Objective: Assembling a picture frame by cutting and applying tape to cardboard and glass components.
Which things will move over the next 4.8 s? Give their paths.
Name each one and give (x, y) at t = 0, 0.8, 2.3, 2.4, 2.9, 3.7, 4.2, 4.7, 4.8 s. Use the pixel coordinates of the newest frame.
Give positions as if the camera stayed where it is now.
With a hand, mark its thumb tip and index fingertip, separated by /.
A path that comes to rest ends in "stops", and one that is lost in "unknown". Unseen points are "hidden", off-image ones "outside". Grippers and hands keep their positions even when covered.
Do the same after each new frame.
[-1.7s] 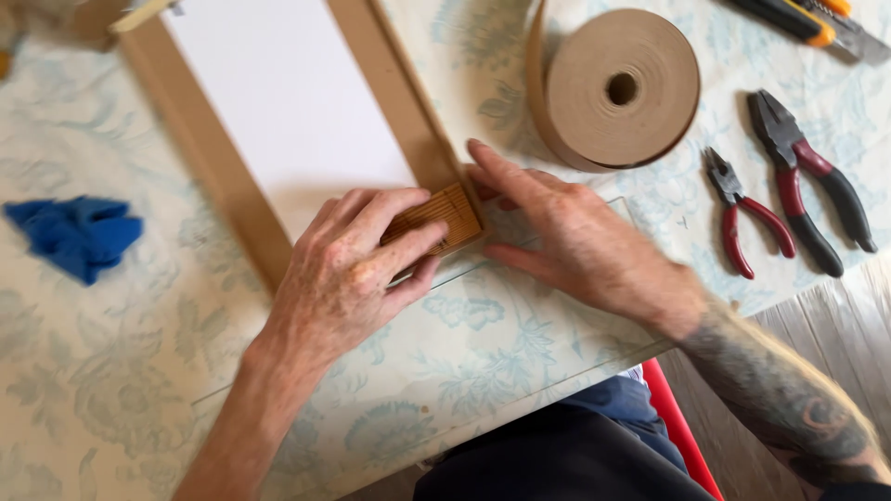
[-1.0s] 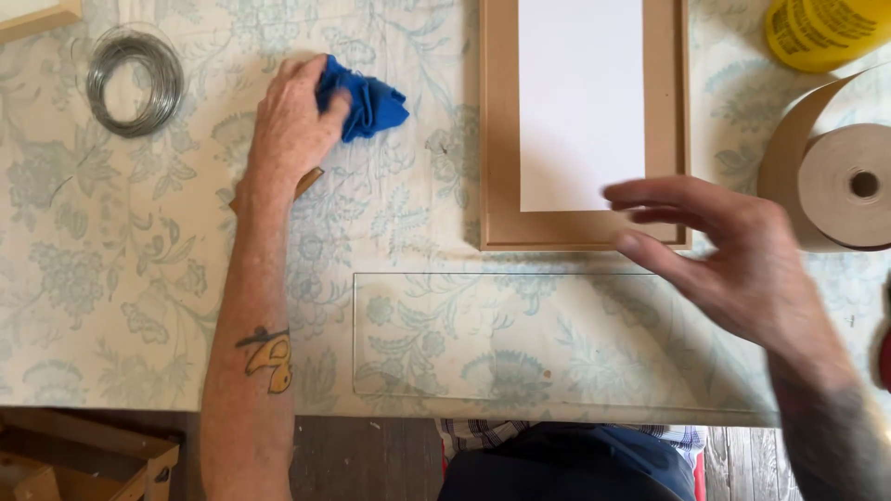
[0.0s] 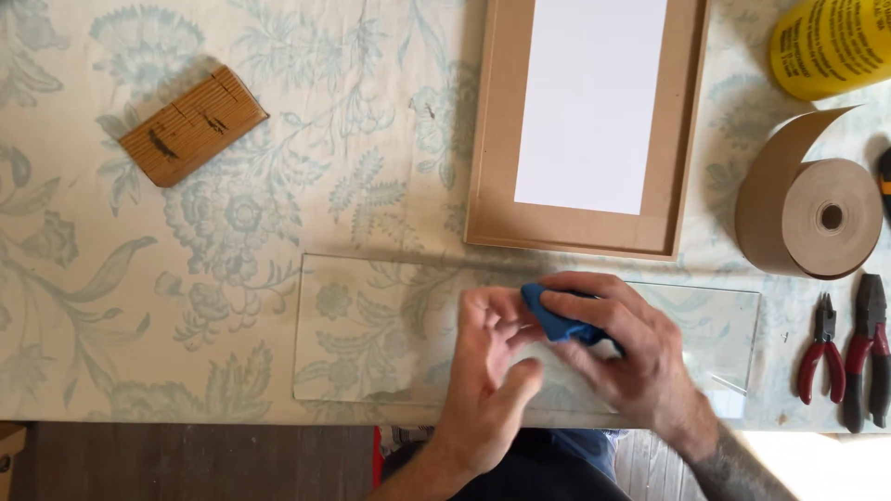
blue cloth: (564, 315) (466, 230) (502, 235) (501, 204) (645, 243) (698, 222) (678, 234) (666, 273) (672, 266)
left hand: (546, 358)/(519, 323) (511, 274)/(476, 248) (500, 275)/(473, 245) (502, 281)/(475, 246) (498, 273)/(478, 247) (614, 309)/(606, 250) (603, 284)/(605, 251) (627, 315)/(601, 251) (630, 316)/(602, 254)
right hand: (553, 346)/(549, 296) (505, 213)/(469, 214) (536, 226)/(497, 226) (528, 208)/(483, 212) (653, 258)/(616, 247) (735, 247)/(671, 232) (726, 228)/(675, 223) (702, 253)/(660, 245) (696, 244)/(661, 240)

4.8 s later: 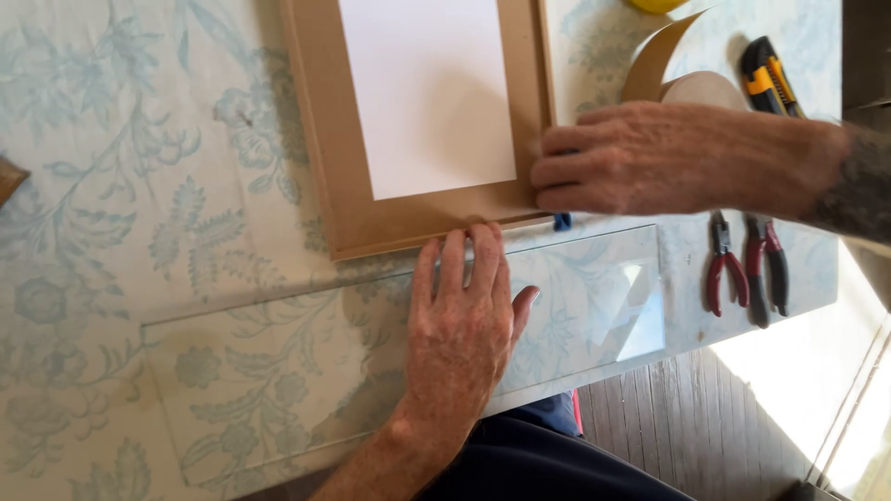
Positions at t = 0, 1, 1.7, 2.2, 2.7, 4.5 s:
blue cloth: (561, 220) (543, 149) (522, 146) (556, 221) (377, 250) outside
wooden picture frame with cardboard backing: (427, 104) (427, 104) (427, 104) (427, 104) (427, 104) outside
left hand: (531, 283)/(483, 228) (535, 293)/(489, 233) (535, 294)/(489, 233) (436, 279)/(392, 223) (309, 269)/(314, 236) unknown
right hand: (584, 189)/(549, 194) (584, 154)/(552, 145) (558, 155)/(546, 144) (562, 234)/(548, 209) (370, 271)/(356, 251) (624, 299)/(583, 246)

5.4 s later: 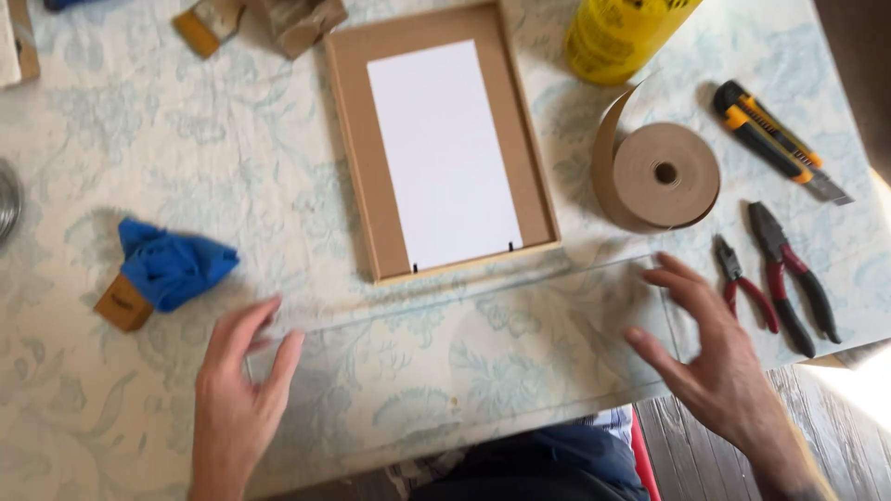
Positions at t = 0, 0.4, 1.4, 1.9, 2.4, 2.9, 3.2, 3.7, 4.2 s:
roll of brown paper tape: (661, 174) (661, 174) (659, 194) (648, 196) (581, 200) (590, 215) (588, 213) (582, 216) (580, 216)
left hand: (294, 335)/(278, 297) (303, 405)/(279, 369) (635, 182)/(609, 128) (458, 185)/(452, 208) (379, 277)/(356, 262) (380, 278)/(366, 268) (377, 276)/(366, 272) (374, 277)/(362, 271) (363, 274)/(362, 268)
right hand: (630, 333)/(641, 274) (655, 358)/(676, 292) (643, 237)/(696, 141) (636, 233)/(682, 166) (612, 242)/(630, 159) (626, 253)/(631, 180) (638, 247)/(638, 174) stops

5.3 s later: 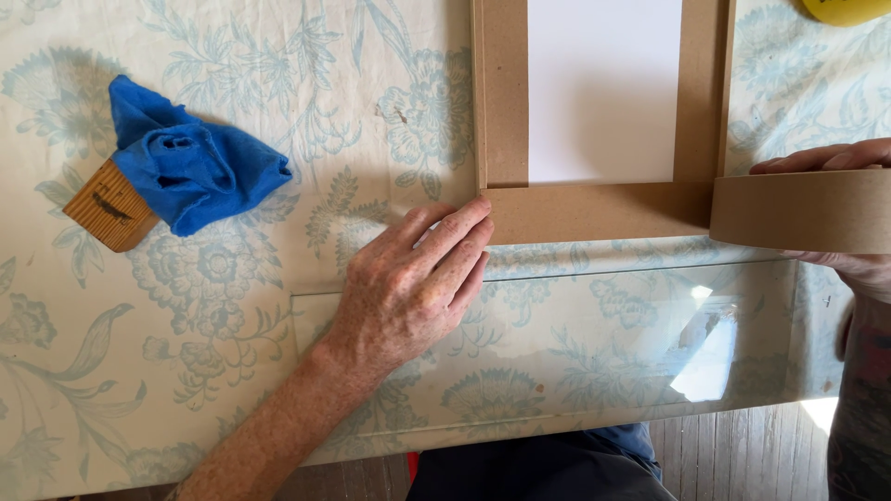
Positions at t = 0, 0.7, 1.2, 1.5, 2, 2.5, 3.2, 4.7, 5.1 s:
roll of brown paper tape: (807, 212) (866, 200) (878, 194) (858, 194) (848, 203) (868, 217) outside outside outside
left hand: (480, 239)/(486, 224) (498, 228)/(500, 220) (489, 230)/(496, 220) (490, 229)/(495, 222) (494, 239)/(496, 229) (611, 208)/(641, 163) (764, 248)/(729, 249) outside outside
right hand: (796, 253)/(830, 165) (837, 258)/(861, 163) (821, 248)/(854, 161) (805, 241)/(838, 163) (781, 249)/(817, 161) (852, 251)/outside outside outside outside

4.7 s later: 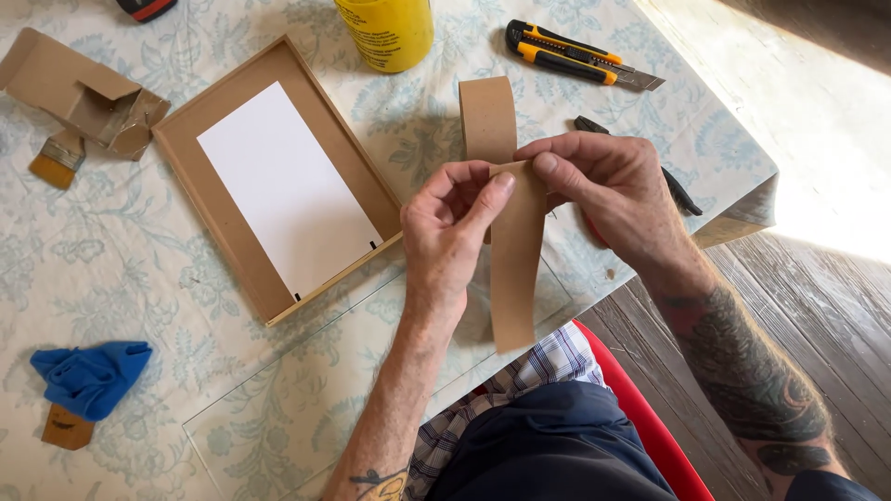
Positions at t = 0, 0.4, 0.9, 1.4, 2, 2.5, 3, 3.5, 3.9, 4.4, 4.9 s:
left hand: (506, 182)/(497, 175) (495, 172)/(484, 164) (495, 178)/(473, 157) (498, 166)/(485, 150) (500, 163)/(492, 160) (509, 176)/(503, 173) (506, 186)/(502, 184) (515, 187)/(512, 182) (473, 188)/(475, 179) (509, 196)/(509, 199) (498, 204)/(499, 201)
right hand: (541, 162)/(517, 157) (526, 185)/(524, 162) (530, 163)/(527, 145) (521, 171)/(527, 153) (526, 170)/(529, 164) (524, 164)/(525, 162) (586, 163)/(580, 154) (530, 188)/(533, 185) (538, 187)/(536, 183) (525, 191)/(520, 170) (592, 169)/(578, 161)

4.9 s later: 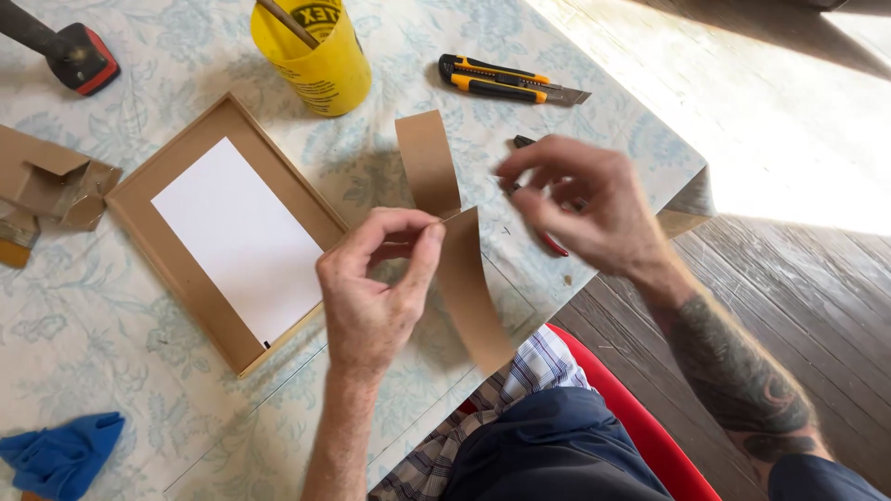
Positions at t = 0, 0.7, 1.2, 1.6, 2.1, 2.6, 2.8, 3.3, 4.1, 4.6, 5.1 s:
black and yellow utility knife: (507, 81) (507, 81) (507, 81) (482, 78) (634, 136) (614, 173) (604, 178) (584, 141) (585, 130) (577, 136) (572, 134)
left hand: (435, 234)/(435, 230) (396, 236)/(396, 241) (455, 244)/(458, 241) (429, 242)/(422, 235) (408, 226)/(412, 227) (428, 215)/(430, 221) (428, 213)/(433, 219) (462, 228)/(450, 213) (462, 229)/(459, 229) (464, 235)/(463, 230) (465, 243)/(457, 252)
right hand: (521, 188)/(507, 182) (472, 232)/(473, 232) (474, 223)/(468, 219) (502, 97)/(491, 52) (621, 138)/(619, 127) (613, 159)/(598, 166) (601, 162)/(587, 170) (590, 127)/(563, 131) (596, 114)/(570, 127) (586, 122)/(562, 137) (580, 121)/(557, 136)

